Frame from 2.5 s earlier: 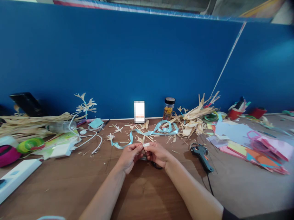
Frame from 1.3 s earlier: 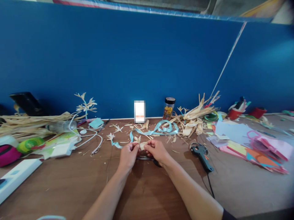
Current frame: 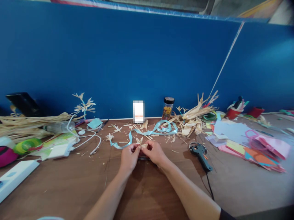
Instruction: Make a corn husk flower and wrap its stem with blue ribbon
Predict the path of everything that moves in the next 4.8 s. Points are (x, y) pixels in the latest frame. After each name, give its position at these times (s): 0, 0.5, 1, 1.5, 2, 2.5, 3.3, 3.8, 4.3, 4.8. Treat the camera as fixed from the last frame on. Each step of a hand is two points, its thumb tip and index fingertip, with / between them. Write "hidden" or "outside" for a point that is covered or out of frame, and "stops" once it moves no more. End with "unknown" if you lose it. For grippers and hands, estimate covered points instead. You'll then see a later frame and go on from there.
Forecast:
black hot glue gun: (200, 155) (200, 155) (194, 153) (210, 147) (176, 153) (156, 151) (155, 151) (158, 150) (164, 144) (156, 151)
right hand: (142, 148)/(144, 149) (143, 145)/(143, 148) (188, 153)/(190, 149) (210, 153)/(214, 151) (180, 156)/(173, 158) (159, 151)/(152, 156) (159, 152)/(152, 156) (162, 151)/(154, 155) (167, 146)/(158, 149) (159, 153)/(153, 158)

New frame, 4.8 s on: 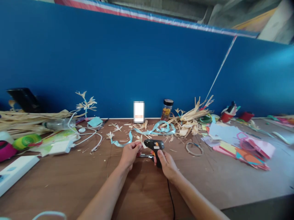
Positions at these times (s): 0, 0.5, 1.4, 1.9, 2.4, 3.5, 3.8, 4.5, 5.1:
black hot glue gun: (156, 149) (155, 149) (155, 149) (155, 149) (155, 150) (154, 151) (154, 151) (153, 151) (189, 146)
right hand: (159, 150)/(153, 155) (159, 150)/(153, 156) (158, 151)/(154, 158) (158, 151)/(154, 159) (158, 151)/(155, 160) (157, 153)/(155, 162) (157, 154)/(155, 162) (156, 154)/(154, 162) (191, 152)/(193, 148)

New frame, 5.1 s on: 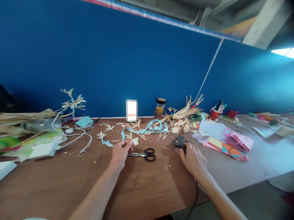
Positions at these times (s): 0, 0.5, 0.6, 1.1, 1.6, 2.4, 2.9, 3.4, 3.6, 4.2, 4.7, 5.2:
small corn husk flower with husk strip: (133, 140) (135, 139) (134, 138) (134, 139) (136, 141) (136, 141) (136, 141) (137, 141) (133, 139) (139, 142) stops
black hot glue gun: (180, 144) (184, 148) stops
left hand: (134, 141)/(133, 144) (134, 141)/(134, 142) (133, 140)/(133, 141) (134, 141)/(134, 141) (137, 143)/(137, 144) (137, 143)/(137, 145) (138, 144)/(138, 144) (139, 143)/(139, 144) (134, 141)/(134, 143) (139, 143)/(138, 145) (140, 145)/(140, 147) (141, 145)/(143, 148)
right hand: (182, 149)/(184, 145) (157, 152)/(157, 146) (142, 151)/(143, 146) (135, 147)/(136, 142) (140, 143)/(138, 146) (138, 150)/(136, 145) (139, 148)/(138, 144) (140, 146)/(142, 140) (135, 154)/(143, 134) (141, 143)/(140, 146) (140, 145)/(140, 150) (142, 146)/(141, 150)

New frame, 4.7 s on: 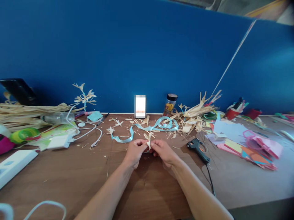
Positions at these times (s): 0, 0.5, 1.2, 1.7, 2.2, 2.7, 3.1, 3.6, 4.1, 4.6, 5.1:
small corn husk flower with husk strip: (149, 140) (151, 140) (153, 145) (154, 145) (154, 143) (150, 141) (149, 142) (148, 140) (147, 138) stops
right hand: (150, 143)/(149, 148) (153, 144)/(151, 148) (156, 149)/(154, 154) (156, 148)/(152, 152) (154, 146)/(152, 152) (151, 147)/(149, 150) (151, 146)/(147, 150) (151, 144)/(149, 149) (150, 144)/(149, 141) (152, 144)/(149, 144) (152, 145)/(148, 141)

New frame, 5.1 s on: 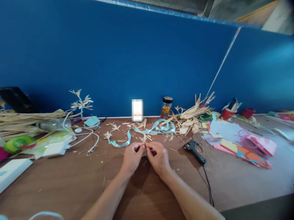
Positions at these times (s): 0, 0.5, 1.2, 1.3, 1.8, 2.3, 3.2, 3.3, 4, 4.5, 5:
right hand: (148, 148)/(144, 145) (150, 144)/(148, 142) (149, 146)/(149, 144) (149, 146)/(149, 144) (149, 145)/(150, 140) (146, 148)/(147, 144) (148, 147)/(149, 144) (148, 146)/(148, 143) (149, 144)/(149, 145) (148, 145)/(148, 145) (148, 146)/(147, 148)

